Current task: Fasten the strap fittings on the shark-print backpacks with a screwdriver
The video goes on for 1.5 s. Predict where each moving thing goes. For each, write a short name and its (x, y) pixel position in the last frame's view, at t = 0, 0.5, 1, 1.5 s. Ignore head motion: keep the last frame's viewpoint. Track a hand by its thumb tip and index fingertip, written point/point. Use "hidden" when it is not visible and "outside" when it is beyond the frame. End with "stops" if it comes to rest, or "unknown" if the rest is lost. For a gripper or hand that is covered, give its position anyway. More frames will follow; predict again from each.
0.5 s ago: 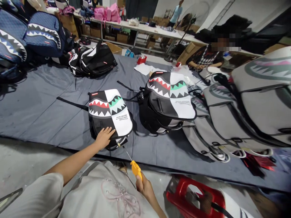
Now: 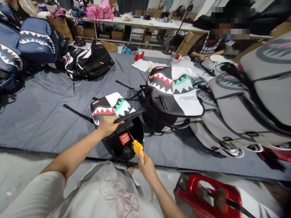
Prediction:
yellow-handled screwdriver: (127, 153) (115, 136) (143, 134) (129, 144)
left hand: (123, 120)/(120, 122) (126, 121)/(122, 121) (121, 114)/(118, 117) (126, 114)/(123, 117)

